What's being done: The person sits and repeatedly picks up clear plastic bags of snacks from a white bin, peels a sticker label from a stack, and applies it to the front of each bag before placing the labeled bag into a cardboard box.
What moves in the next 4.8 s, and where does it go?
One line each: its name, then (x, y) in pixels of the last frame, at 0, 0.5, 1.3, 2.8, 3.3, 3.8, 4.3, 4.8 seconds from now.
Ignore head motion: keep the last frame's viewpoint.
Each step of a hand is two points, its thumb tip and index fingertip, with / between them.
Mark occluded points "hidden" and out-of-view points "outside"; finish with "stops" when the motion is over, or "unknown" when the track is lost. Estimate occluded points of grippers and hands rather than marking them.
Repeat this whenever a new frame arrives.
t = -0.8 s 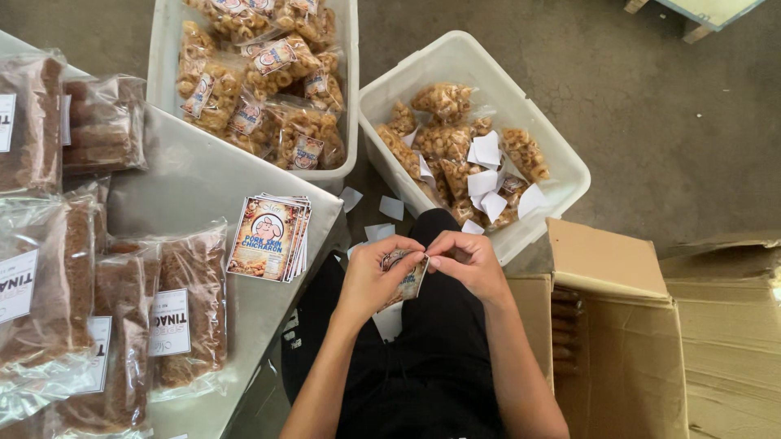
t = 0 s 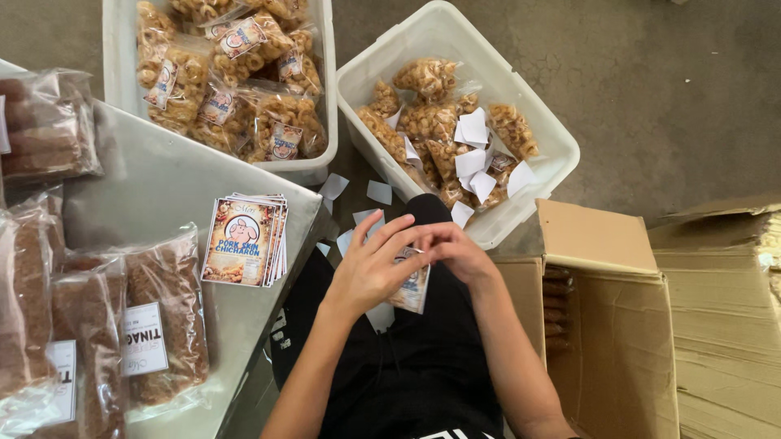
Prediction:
pork skin chicharon sticker label: (410, 283) (407, 235) (539, 81) (592, 178) (439, 267) (440, 261) (430, 205) (421, 154)
clear bag of pork rinds: (512, 129) (512, 129) (491, 117) (447, 245) (429, 240) (425, 236) (421, 221) (408, 151)
left hand: (417, 267)/(426, 254) (410, 210)/(414, 191) (406, 195)/(401, 179) (442, 286)/(421, 232) (407, 250)/(400, 220) (408, 247)/(394, 220) (417, 246)/(395, 221) (392, 282)/(360, 244)
right hand: (433, 256)/(430, 255) (423, 235)/(417, 221) (506, 116)/(538, 92) (603, 221)/(603, 190) (468, 260)/(464, 262) (454, 251)/(469, 251) (413, 244)/(442, 195) (427, 185)/(436, 150)

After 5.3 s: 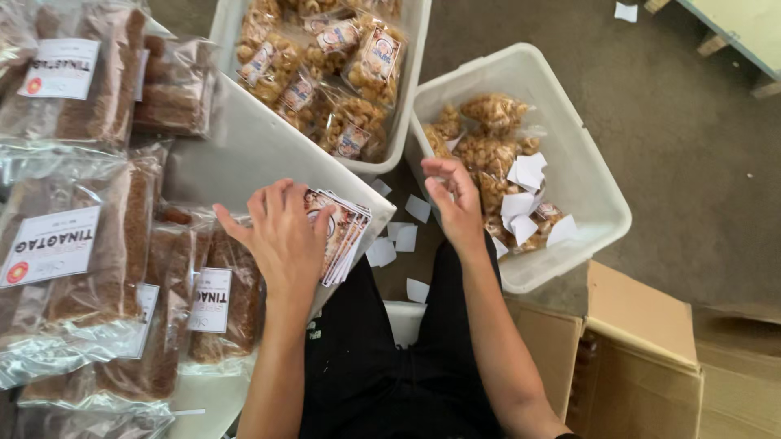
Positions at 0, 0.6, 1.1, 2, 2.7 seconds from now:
pork skin chicharon sticker label: (325, 232) (326, 228) (427, 288) (448, 283) (465, 278)
left hand: (332, 216)/(303, 195) (326, 196)/(317, 194) (437, 262)/(433, 241) (458, 290)/(476, 280) (477, 251)/(486, 222)
right hand: (429, 184)/(428, 166) (404, 224)/(403, 211) (454, 261)/(449, 259) (465, 285)/(467, 284) (475, 269)/(478, 263)

